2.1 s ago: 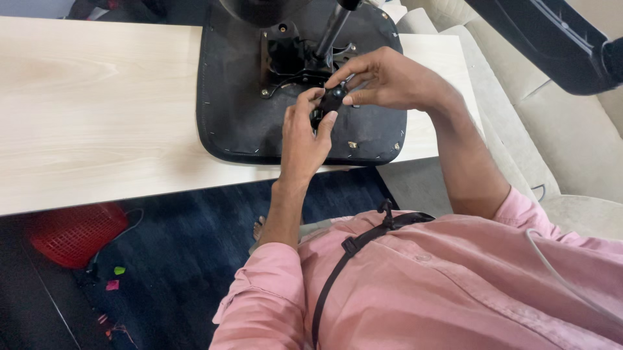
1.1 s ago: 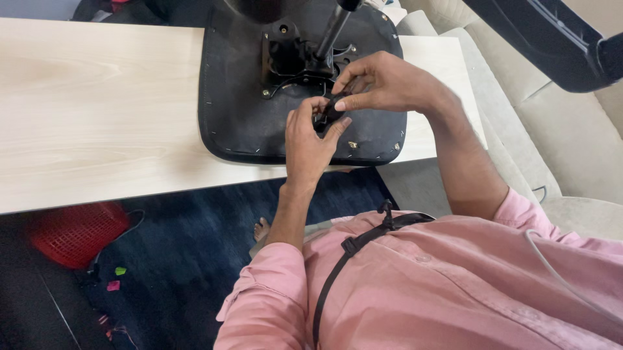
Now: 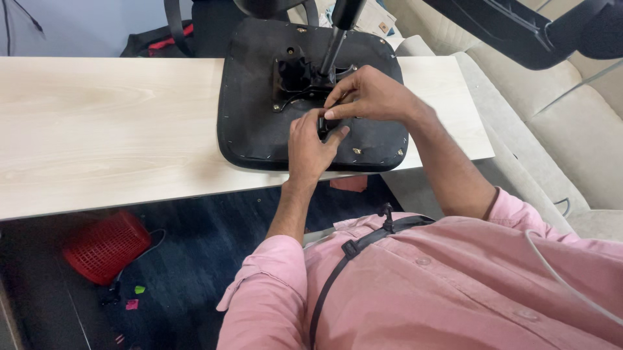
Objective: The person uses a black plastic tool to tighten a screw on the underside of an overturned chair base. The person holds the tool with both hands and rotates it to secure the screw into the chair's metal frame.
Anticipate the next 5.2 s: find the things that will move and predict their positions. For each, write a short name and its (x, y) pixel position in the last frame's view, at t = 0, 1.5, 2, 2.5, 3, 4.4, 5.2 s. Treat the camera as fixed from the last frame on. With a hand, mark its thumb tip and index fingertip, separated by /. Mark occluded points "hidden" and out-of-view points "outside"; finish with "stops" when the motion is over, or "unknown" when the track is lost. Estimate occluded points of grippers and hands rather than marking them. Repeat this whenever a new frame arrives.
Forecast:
left hand: (347, 129)/(327, 113) (339, 130)/(327, 113) (339, 129)/(328, 109) (339, 128)/(323, 106) (339, 127)/(323, 112) (334, 123)/(321, 105) (332, 121)/(325, 107)

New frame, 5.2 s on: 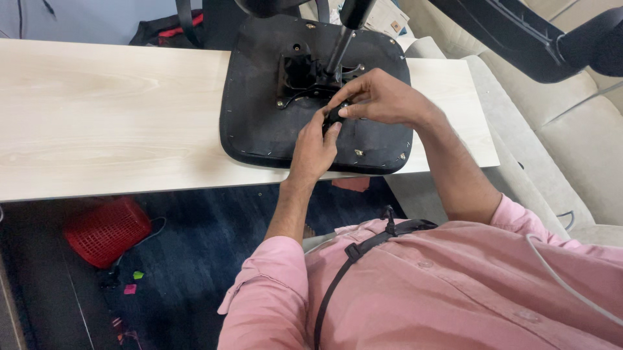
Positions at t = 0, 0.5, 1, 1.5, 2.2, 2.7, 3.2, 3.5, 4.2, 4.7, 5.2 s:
black-handled screwdriver: (334, 116) (333, 114) (328, 116) (331, 118) (329, 117) (359, 106) (397, 129) (376, 131) (372, 129) (377, 129) (388, 130)
left hand: (340, 122)/(333, 108) (347, 127)/(330, 108) (342, 122)/(324, 110) (338, 124)/(334, 112) (339, 128)/(324, 117) (362, 120)/(350, 103) (378, 148)/(372, 137) (349, 156)/(346, 153) (349, 159)/(348, 147) (353, 154)/(353, 154) (357, 156)/(360, 149)
right hand: (337, 115)/(327, 105) (337, 113)/(334, 99) (334, 115)/(333, 100) (332, 117)/(325, 102) (335, 117)/(335, 101) (368, 111)/(357, 91) (411, 131)/(404, 112) (390, 135)/(383, 117) (382, 133)/(375, 115) (386, 130)/(381, 113) (390, 134)/(386, 122)

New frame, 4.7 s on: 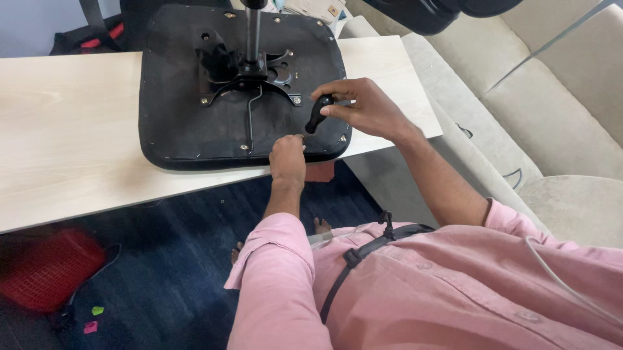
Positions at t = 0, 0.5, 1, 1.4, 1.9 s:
right hand: (322, 113)/(314, 96) (328, 117)/(321, 105) stops

